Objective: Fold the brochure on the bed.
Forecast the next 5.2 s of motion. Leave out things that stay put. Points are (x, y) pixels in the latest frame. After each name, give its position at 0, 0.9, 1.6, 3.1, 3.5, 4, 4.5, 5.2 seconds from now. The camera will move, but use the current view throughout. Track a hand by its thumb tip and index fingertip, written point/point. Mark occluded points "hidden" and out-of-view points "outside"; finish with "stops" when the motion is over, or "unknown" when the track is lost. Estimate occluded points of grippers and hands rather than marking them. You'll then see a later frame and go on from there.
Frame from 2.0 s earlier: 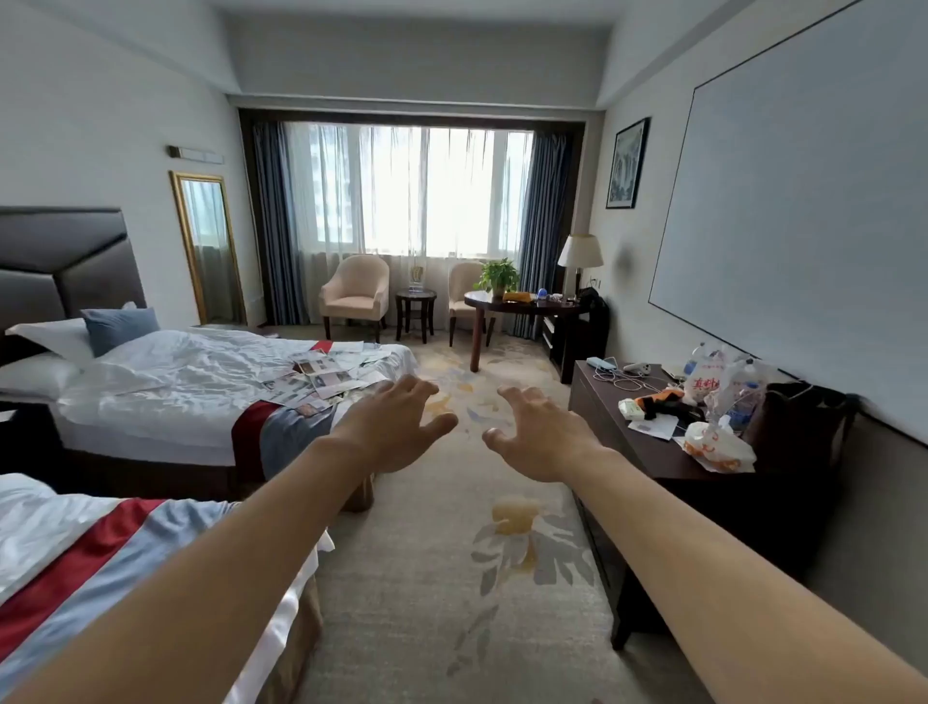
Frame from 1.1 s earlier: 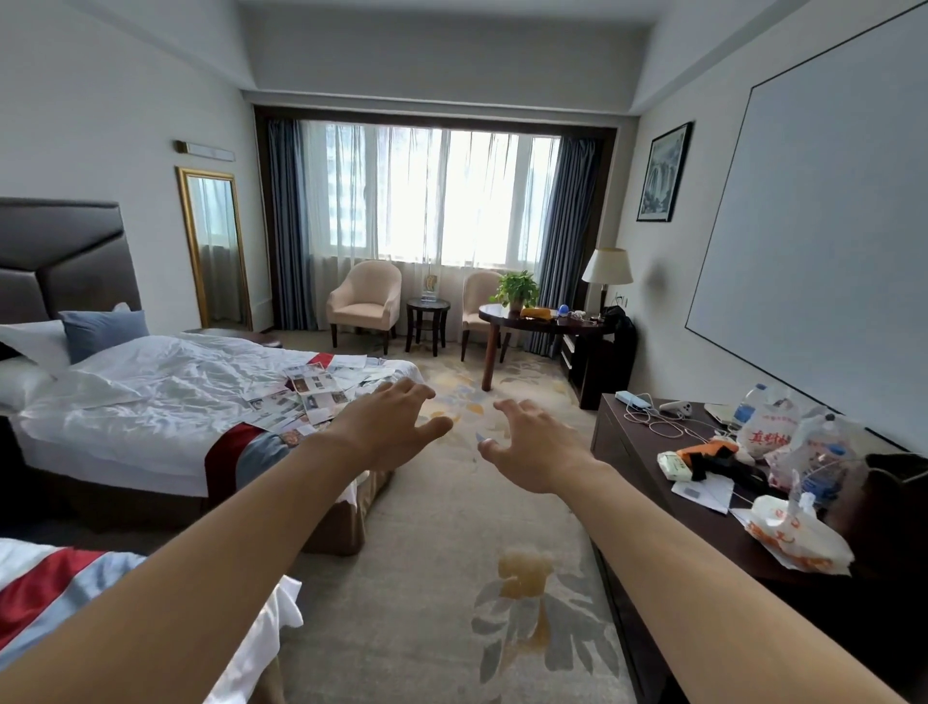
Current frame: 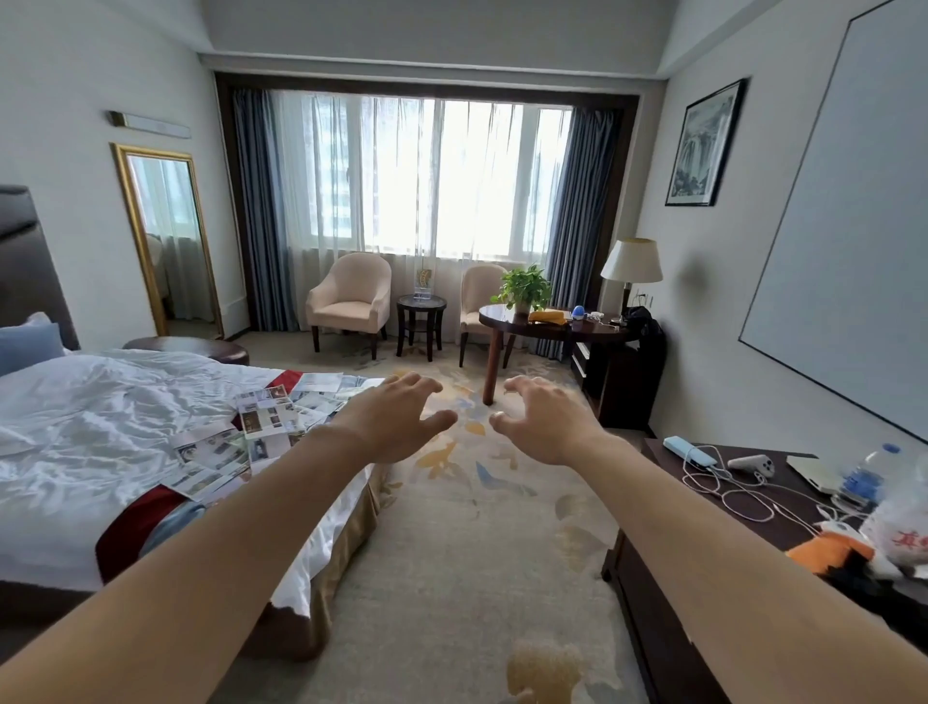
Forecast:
brochure with brown jar cover: (246, 435) (246, 435) (246, 435) (246, 435) (246, 435) (269, 425) (270, 425) (269, 416)
left hand: (455, 410)/(442, 381) (439, 310)/(434, 301) (433, 275)/(427, 271) (247, 359)/(233, 365) (239, 400)/(227, 409) (256, 464)/(245, 470) (262, 463)/(259, 467) (260, 443)/(252, 444)
right hand: (490, 412)/(506, 378) (456, 318)/(466, 305) (450, 283)/(457, 274) (265, 361)/(254, 360) (251, 398)/(240, 400) (253, 440)/(240, 445) (256, 436)/(251, 440) (254, 427)/(249, 433)

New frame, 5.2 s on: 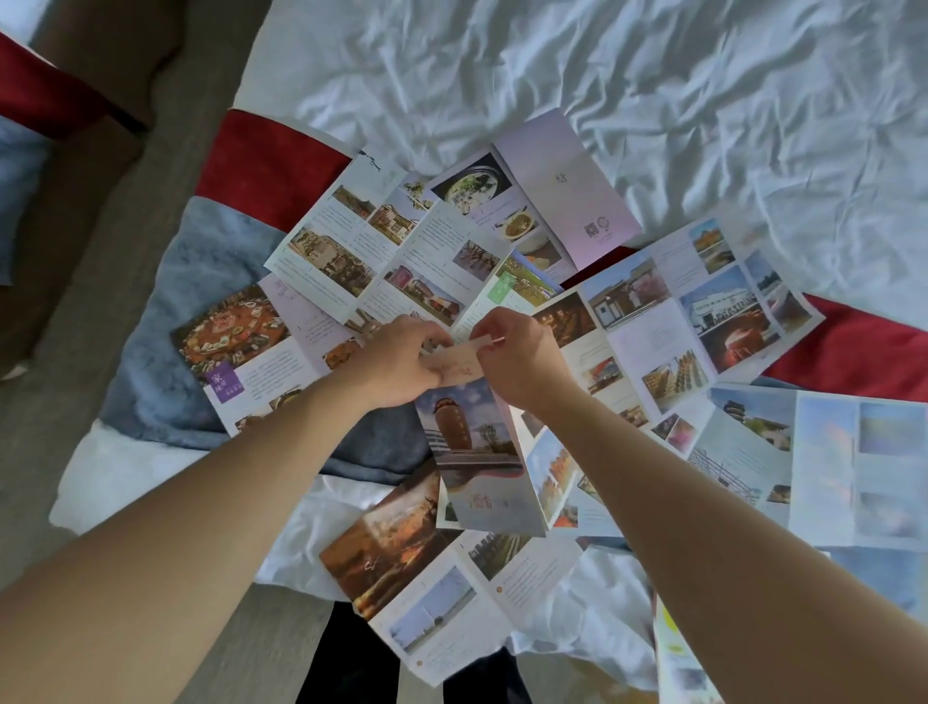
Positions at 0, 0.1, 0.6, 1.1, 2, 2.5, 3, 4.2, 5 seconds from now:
brochure with brown jar cover: (594, 370) (597, 370) (608, 362) (626, 350) (649, 337) (667, 328) (700, 312) (678, 433) (594, 595)
left hand: (441, 376)/(450, 351) (450, 365)/(448, 360) (476, 361)/(472, 326) (537, 334)/(526, 291) (569, 312)/(578, 303) (612, 292)/(607, 258) (636, 300)/(631, 265) (644, 410)/(627, 364) (588, 624)/(606, 555)
right hand: (498, 349)/(475, 338) (485, 335)/(471, 330) (537, 350)/(534, 355) (607, 328)/(593, 324) (615, 330)/(632, 300) (683, 297)/(667, 298) (711, 294)/(715, 285) (746, 410)/(752, 379) (609, 607)/(634, 555)

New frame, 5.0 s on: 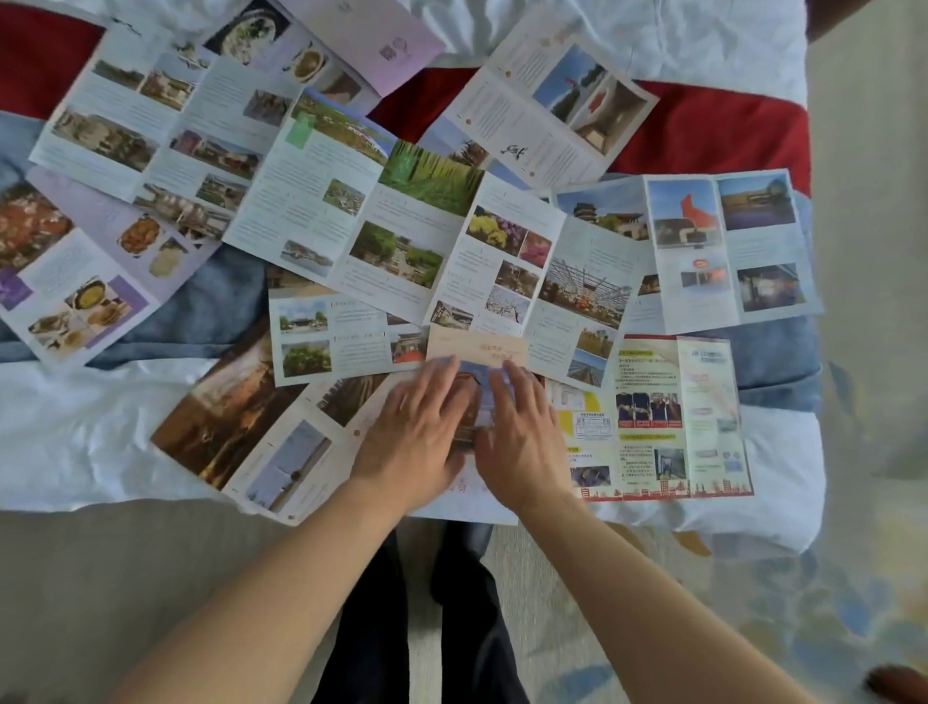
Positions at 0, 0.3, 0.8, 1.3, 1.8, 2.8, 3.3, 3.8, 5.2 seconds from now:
green brochure with blossom cover: (348, 218) (348, 218) (348, 218) (348, 218) (348, 218) (361, 210) (399, 205) (456, 224) (495, 256)
left hand: (463, 449)/(465, 374) (464, 459)/(463, 393) (469, 437)/(463, 370) (455, 351)/(440, 301) (337, 213)/(301, 169) (309, 211)/(236, 143) (323, 177)/(322, 123) (427, 214)/(412, 177) (409, 216)/(388, 180)
right hand: (483, 427)/(499, 369) (480, 435)/(480, 383) (469, 410)/(483, 355) (501, 341)/(512, 286) (439, 265)/(447, 211) (399, 247)/(412, 194) (422, 227)/(445, 182) (479, 230)/(502, 207) (514, 273)/(563, 242)

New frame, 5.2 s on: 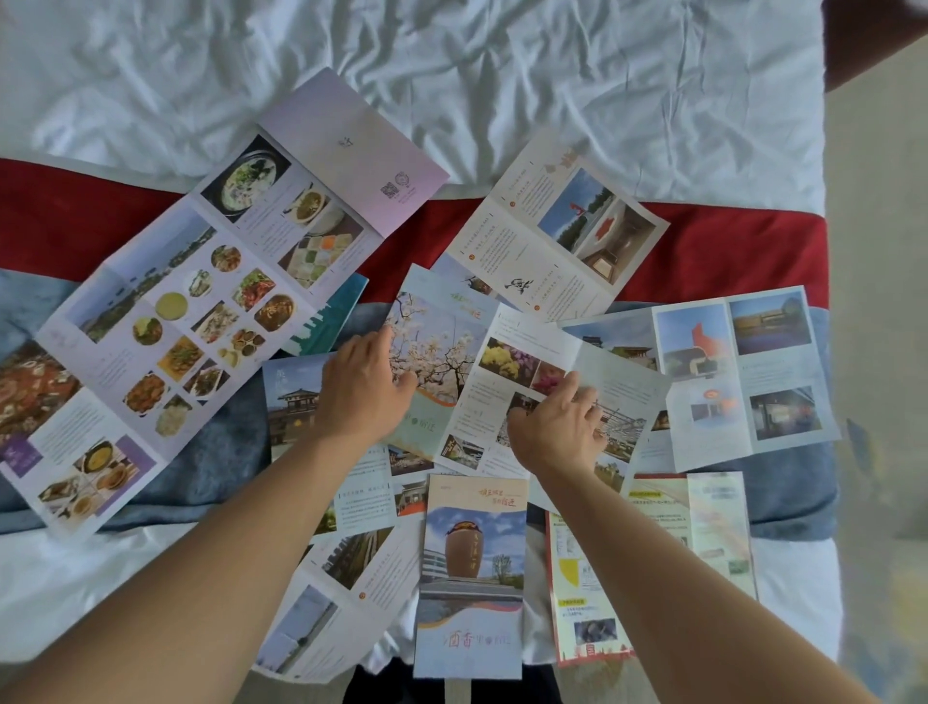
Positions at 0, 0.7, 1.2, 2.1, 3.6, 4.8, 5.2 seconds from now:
green brochure with blossom cover: (500, 392) (505, 382) (520, 366) (499, 452) (477, 581) (483, 589) (483, 581)
left hand: (412, 369)/(391, 326) (491, 364)/(454, 314) (493, 334)/(466, 313) (467, 431)/(461, 363) (449, 589)/(448, 510) (491, 574)/(487, 527) (570, 555)/(561, 524)
right hand: (520, 418)/(570, 379) (574, 343)/(538, 347) (534, 348)/(532, 333) (524, 449)/(564, 385) (521, 578)/(509, 520) (515, 580)/(517, 530) (611, 574)/(623, 529)

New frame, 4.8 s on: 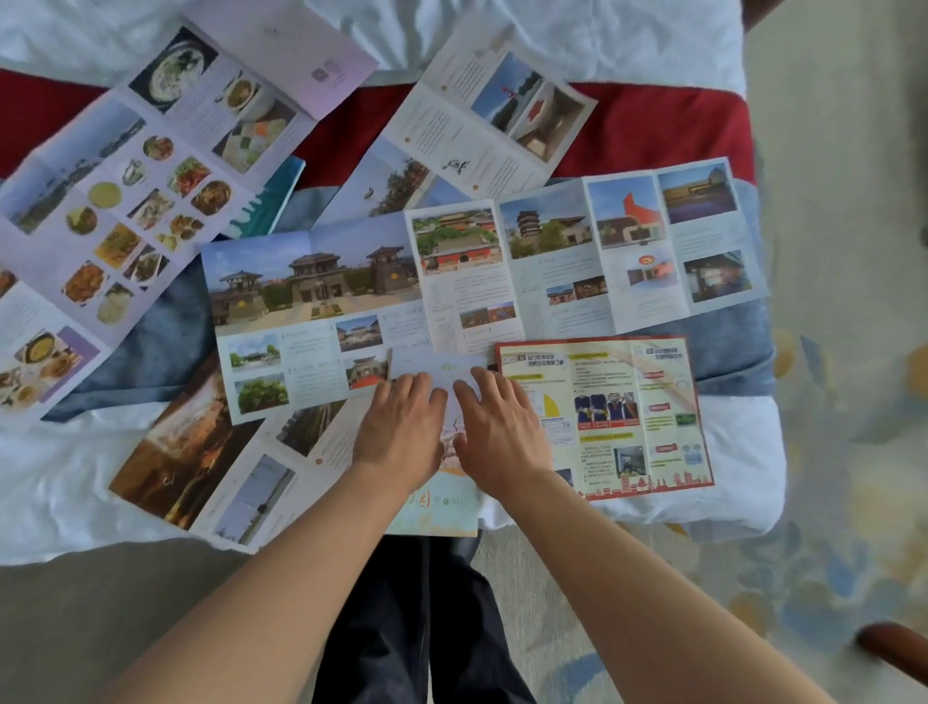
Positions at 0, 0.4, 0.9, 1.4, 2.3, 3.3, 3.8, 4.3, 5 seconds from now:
green brochure with blossom cover: (435, 443) (434, 435) (434, 435) (434, 435) (434, 435) (434, 435) (434, 435) (434, 435) (465, 436)
red safety leaflet: (605, 418) (606, 422) (614, 418) (650, 418) (647, 397) (495, 422) (435, 451) (434, 446) (461, 442)
left hand: (443, 433)/(438, 392) (515, 402)/(507, 378) (539, 388)/(517, 355) (620, 399)/(602, 376) (621, 373)/(624, 357) (465, 423)/(477, 393) (407, 463)/(418, 408) (417, 467)/(432, 411) (448, 451)/(468, 409)
right hand: (467, 435)/(466, 390) (557, 419)/(567, 380) (600, 420)/(593, 389) (683, 392)/(682, 359) (683, 360)/(677, 357) (511, 424)/(498, 377) (448, 474)/(441, 422) (456, 467)/(445, 421) (486, 459)/(478, 413)

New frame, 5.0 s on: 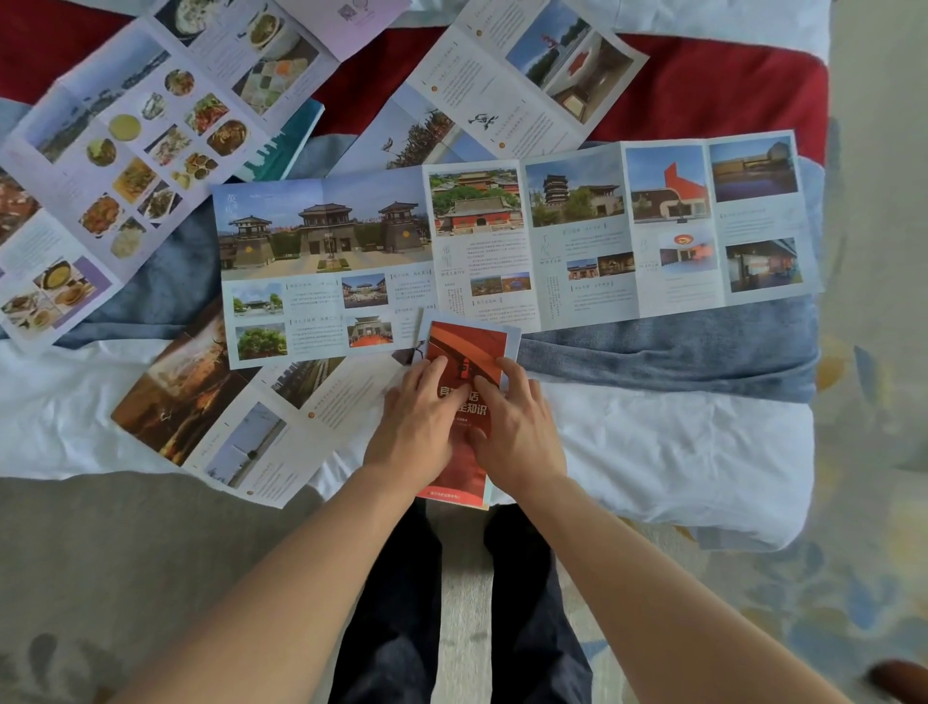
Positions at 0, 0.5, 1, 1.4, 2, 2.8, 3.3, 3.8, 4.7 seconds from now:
green brochure with blossom cover: (461, 408) (597, 415) (597, 419) (590, 417) stops
red safety leaflet: (458, 414) (591, 418) stops
blue brochure with temple photos: (515, 247) (515, 247) (515, 247) (515, 247) (515, 247) (511, 246) (511, 233) (546, 237) (610, 239)
left hand: (443, 422)/(469, 381) (569, 429)/(591, 396) (572, 409)/(600, 368) (566, 439)/(592, 373) (473, 358)/(467, 321) (277, 302)/(242, 256) (277, 262)/(273, 232) (365, 252)/(329, 196) (466, 229)/(415, 197)
right hand: (482, 434)/(479, 386) (610, 435)/(613, 389) (596, 426)/(611, 364) (589, 420)/(609, 356) (547, 370)/(552, 303) (375, 322)/(385, 261) (377, 318)/(391, 261) (457, 285)/(468, 242) (577, 253)/(566, 212)

